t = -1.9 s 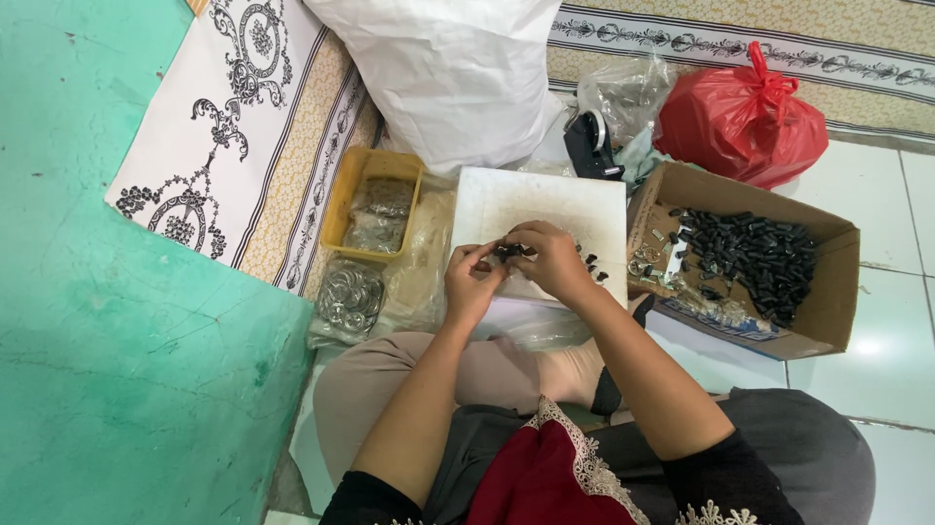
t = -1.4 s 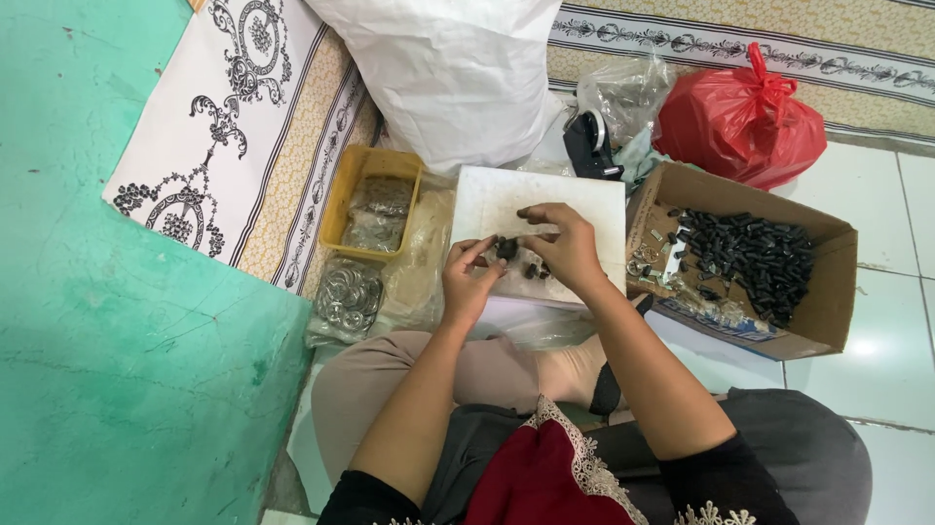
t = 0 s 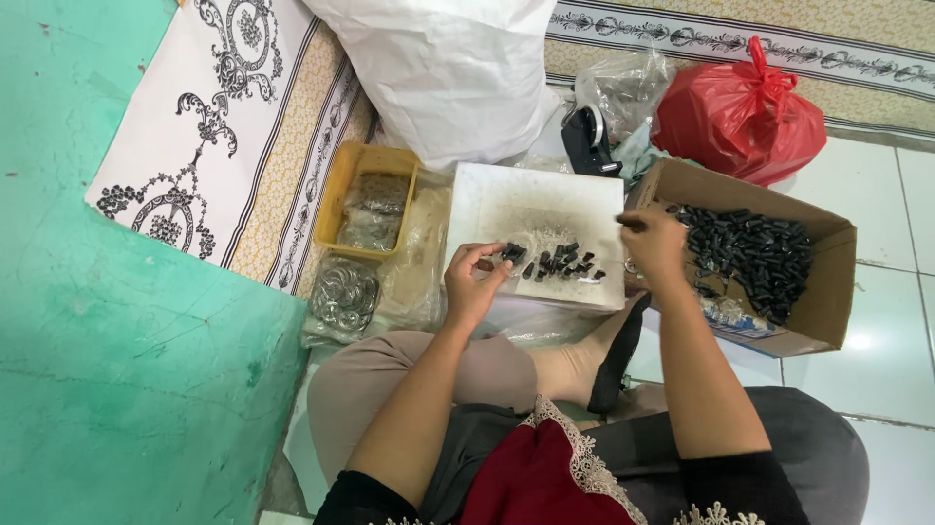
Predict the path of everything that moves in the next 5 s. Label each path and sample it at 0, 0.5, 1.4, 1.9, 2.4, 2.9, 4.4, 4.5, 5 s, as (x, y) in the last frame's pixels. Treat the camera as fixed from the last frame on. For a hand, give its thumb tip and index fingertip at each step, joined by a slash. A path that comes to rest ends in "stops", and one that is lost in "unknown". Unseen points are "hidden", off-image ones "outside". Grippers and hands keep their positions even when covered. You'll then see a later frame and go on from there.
small clear plastic bag of black parts: (505, 258) (519, 258) (508, 256) (509, 256) (510, 257) (529, 258) (501, 264) (501, 263) (513, 248)
bunch of small black plastic parts: (561, 264) (583, 261) (541, 245) (526, 250) hidden hidden hidden hidden hidden
left hand: (511, 264)/(503, 246) (517, 265)/(509, 247) (517, 265)/(504, 241) (508, 263)/(500, 239) (501, 254)/(501, 241) (510, 258)/(516, 266) (528, 268)/(512, 239) (526, 266)/(513, 239) (502, 256)/(499, 231)
right hand: (622, 229)/(620, 216) (577, 279)/(578, 244) (519, 244)/(523, 224) (528, 240)/(529, 226) (530, 239)/(529, 222) (565, 250)/(571, 229) (512, 271)/(514, 250) (529, 261)/(524, 243) (542, 260)/(539, 230)

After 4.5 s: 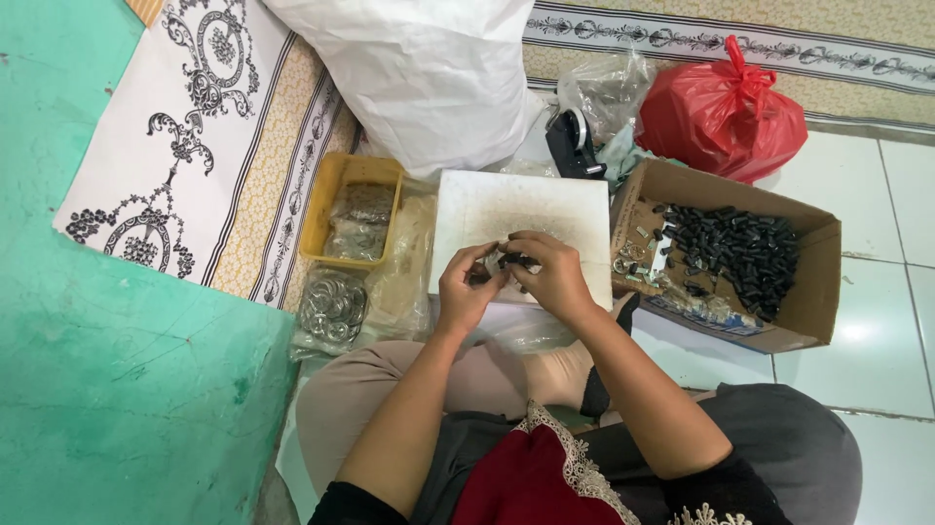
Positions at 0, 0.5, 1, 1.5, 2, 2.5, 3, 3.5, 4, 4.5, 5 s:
small clear plastic bag of black parts: (485, 268) (495, 253) (496, 257) (482, 260) (481, 260) (492, 256) (491, 258) (486, 269) (519, 280) (564, 295) (589, 281)
left hand: (510, 271)/(496, 244) (485, 261)/(481, 237) (489, 266)/(484, 240) (490, 266)/(480, 239) (488, 265)/(479, 239) (496, 265)/(486, 237) (490, 263)/(476, 236) (494, 271)/(489, 249) (501, 285)/(516, 274) (556, 279)/(552, 274) (583, 267)/(573, 264)
right hand: (512, 266)/(506, 248) (526, 264)/(521, 234) (534, 274)/(529, 261) (502, 262)/(497, 237) (501, 257)/(493, 230) (506, 249)/(510, 218) (517, 281)/(517, 269) (498, 264)/(498, 256) (543, 274)/(549, 273) (590, 264)/(596, 249) (592, 305)/(617, 207)

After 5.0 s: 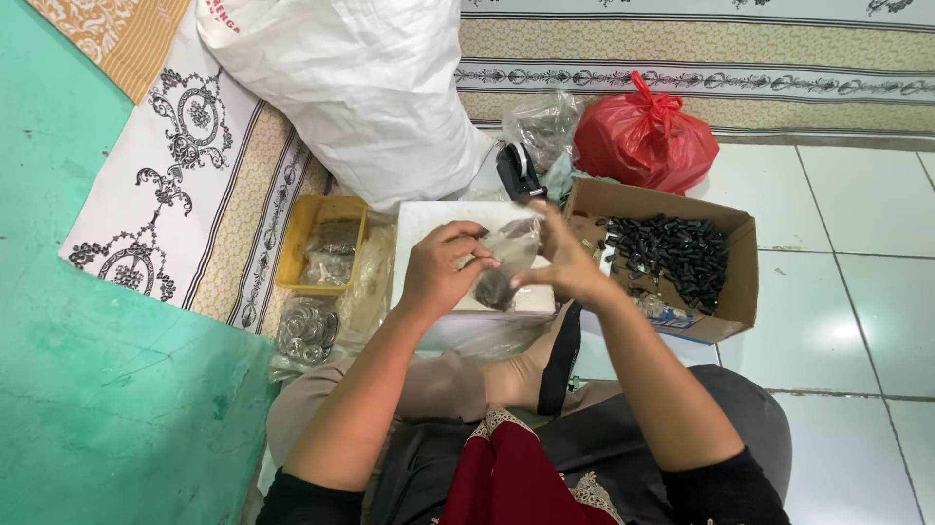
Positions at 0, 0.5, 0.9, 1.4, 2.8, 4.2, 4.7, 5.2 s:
left hand: (495, 260)/(486, 258) (486, 241)/(481, 233) (484, 223)/(479, 219) (477, 229)/(484, 223) (484, 253)/(496, 240) (494, 269)/(495, 250) stops
right hand: (509, 293)/(522, 210) (488, 267)/(493, 259) (499, 212)/(503, 203) (514, 224)/(504, 219) (511, 252)/(506, 250) (528, 187)/(542, 171) (542, 198)/(549, 193) (550, 183)/(567, 154)

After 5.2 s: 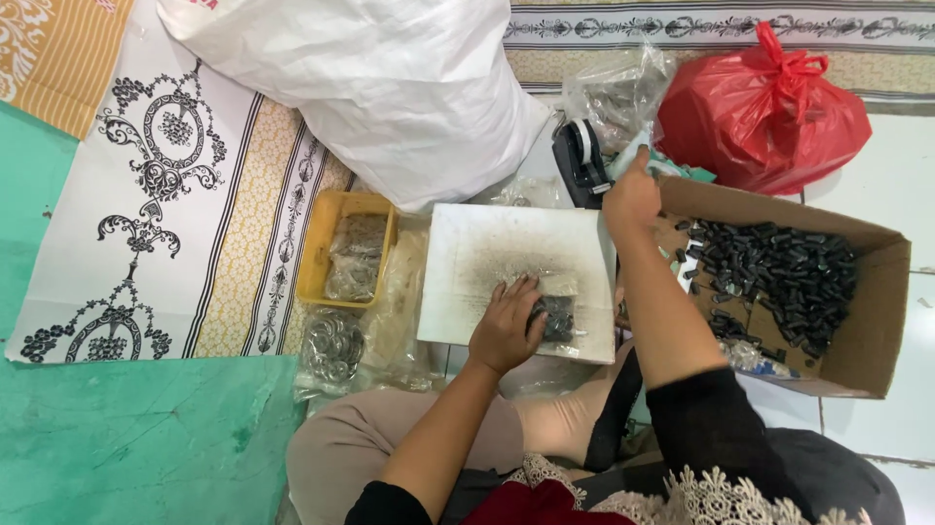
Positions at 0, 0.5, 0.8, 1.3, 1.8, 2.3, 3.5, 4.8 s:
small clear plastic bag of black parts: (554, 315) (558, 316) (555, 318) (557, 317) (558, 307) (549, 301) (525, 310) (342, 264)
strip of clear tape: (608, 187) (560, 280) (557, 287) (553, 293) hidden hidden hidden hidden
left hand: (547, 314)/(541, 292) (548, 313)/(540, 291) (547, 314)/(538, 300) (545, 315)/(538, 302) (532, 305)/(532, 284) (526, 291)/(522, 272) (508, 312)/(493, 306) (387, 265)/(358, 258)
right hand: (624, 190)/(652, 151) (551, 294)/(575, 253) (551, 297)/(566, 256) (556, 298)/(579, 225) (534, 331)/(583, 292) (549, 321)/(570, 300) (527, 322)/(540, 298) (465, 270)/(464, 248)

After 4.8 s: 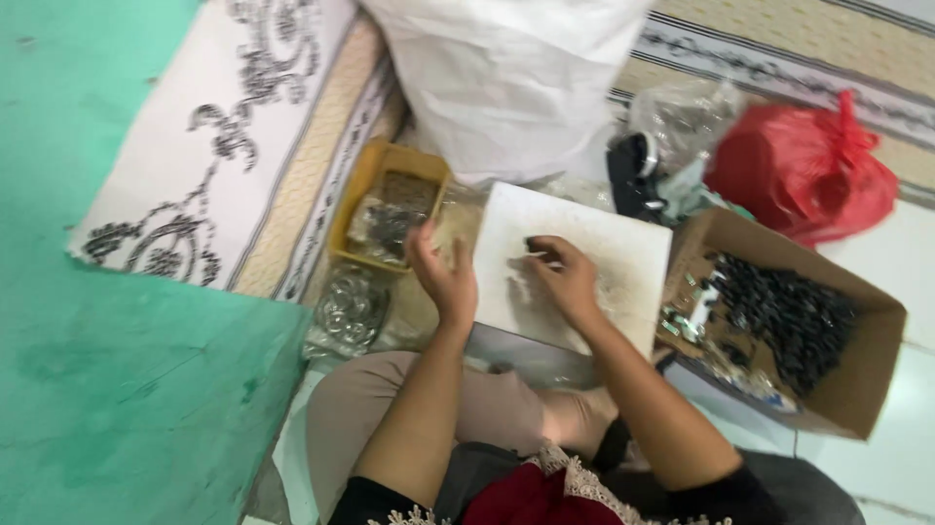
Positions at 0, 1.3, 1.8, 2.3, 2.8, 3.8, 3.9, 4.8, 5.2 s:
small black plastic cap: hidden hidden hidden (727, 314) (694, 340) (611, 394) (601, 383) (564, 287) (563, 285)
small metal clip: hidden hidden hidden (729, 331) (691, 352) (599, 398) (589, 387) hidden hidden
left hand: (460, 238)/(433, 224) (716, 345)/(708, 332) (719, 351)/(715, 336) (743, 333)/(746, 326) (706, 360)/(705, 357) (613, 409)/(616, 406) (606, 396)/(606, 397) (559, 333)/(562, 295) (559, 337)/(566, 300)
right hand: (530, 259)/(533, 237) (737, 343)/(730, 332) (739, 335)/(735, 328) (729, 324)/(733, 316) (700, 347)/(699, 333) (628, 412)/(631, 414) (620, 396)/(614, 396) (556, 293)/(566, 284) (559, 298)/(568, 284)

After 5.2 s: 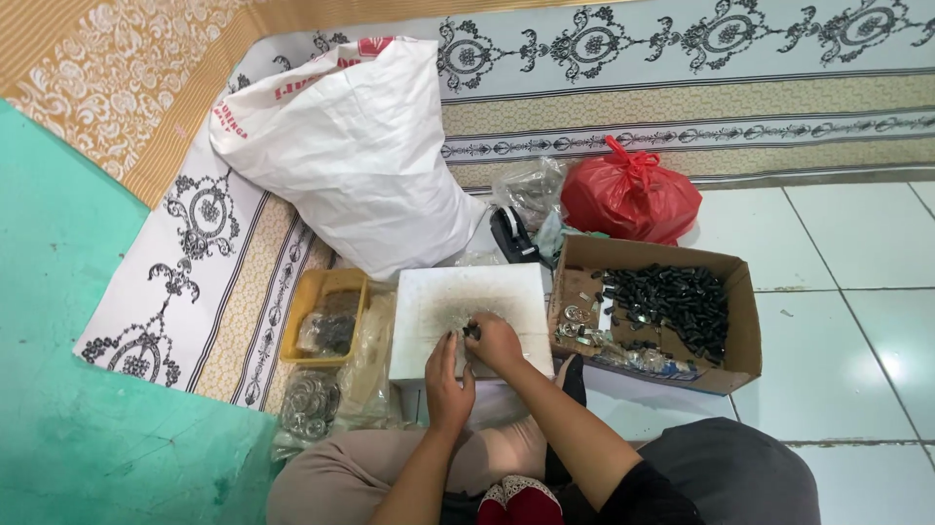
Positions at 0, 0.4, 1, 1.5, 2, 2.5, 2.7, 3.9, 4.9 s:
small black plastic cap: hidden hidden hidden hidden hidden (626, 316) (609, 338) (513, 326) (485, 347)
small metal clip: hidden hidden hidden hidden hidden (615, 323) (603, 337) (500, 344) (479, 356)
left hand: (466, 365)/(455, 332) (492, 352)/(492, 326) (639, 322)/(648, 307) (639, 341)/(642, 319) (632, 344)/(633, 335) (632, 324)/(627, 311) (616, 341)/(612, 327) (507, 347)/(498, 340) (485, 355)/(478, 352)
right hand: (466, 339)/(472, 326) (599, 323)/(591, 307) (669, 319)/(672, 299) (668, 329)/(670, 304) (675, 328)/(678, 321) (627, 320)/(629, 316) (614, 336)/(622, 335) (516, 323)/(517, 323) (484, 347)/(487, 341)

